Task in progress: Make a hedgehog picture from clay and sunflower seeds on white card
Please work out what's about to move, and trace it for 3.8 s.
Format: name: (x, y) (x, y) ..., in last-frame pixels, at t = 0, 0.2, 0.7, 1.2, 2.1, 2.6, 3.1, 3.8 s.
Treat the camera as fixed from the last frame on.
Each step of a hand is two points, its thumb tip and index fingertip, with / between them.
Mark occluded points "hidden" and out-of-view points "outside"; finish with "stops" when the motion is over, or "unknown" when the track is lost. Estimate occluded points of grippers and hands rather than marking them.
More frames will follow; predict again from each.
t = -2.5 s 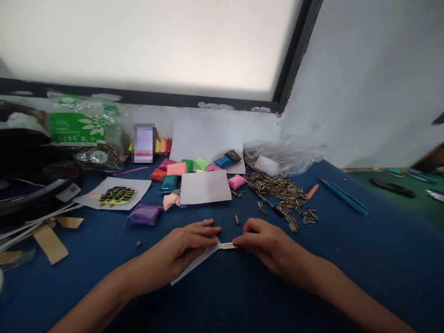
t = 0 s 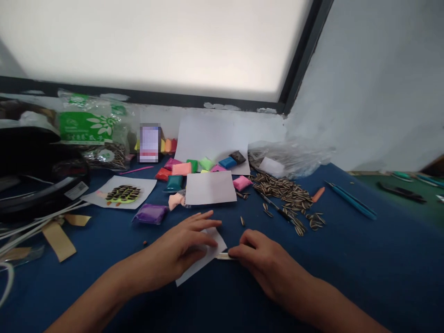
small craft knife with silver blade: (225, 256) (227, 256) (224, 257) (222, 261) (216, 266) (215, 267) (214, 269) (210, 273)
left hand: (205, 249)/(223, 248) (204, 249)/(220, 250) (195, 256)/(219, 248) (196, 255)/(220, 247) (192, 258)/(218, 248) (188, 258)/(215, 250) (187, 261)/(215, 251) (183, 264)/(214, 253)
right hand: (244, 256)/(228, 260) (244, 256)/(228, 260) (243, 258)/(227, 261) (242, 262)/(226, 266) (237, 266)/(220, 269) (235, 267)/(218, 270) (234, 270)/(217, 273) (230, 273)/(212, 275)

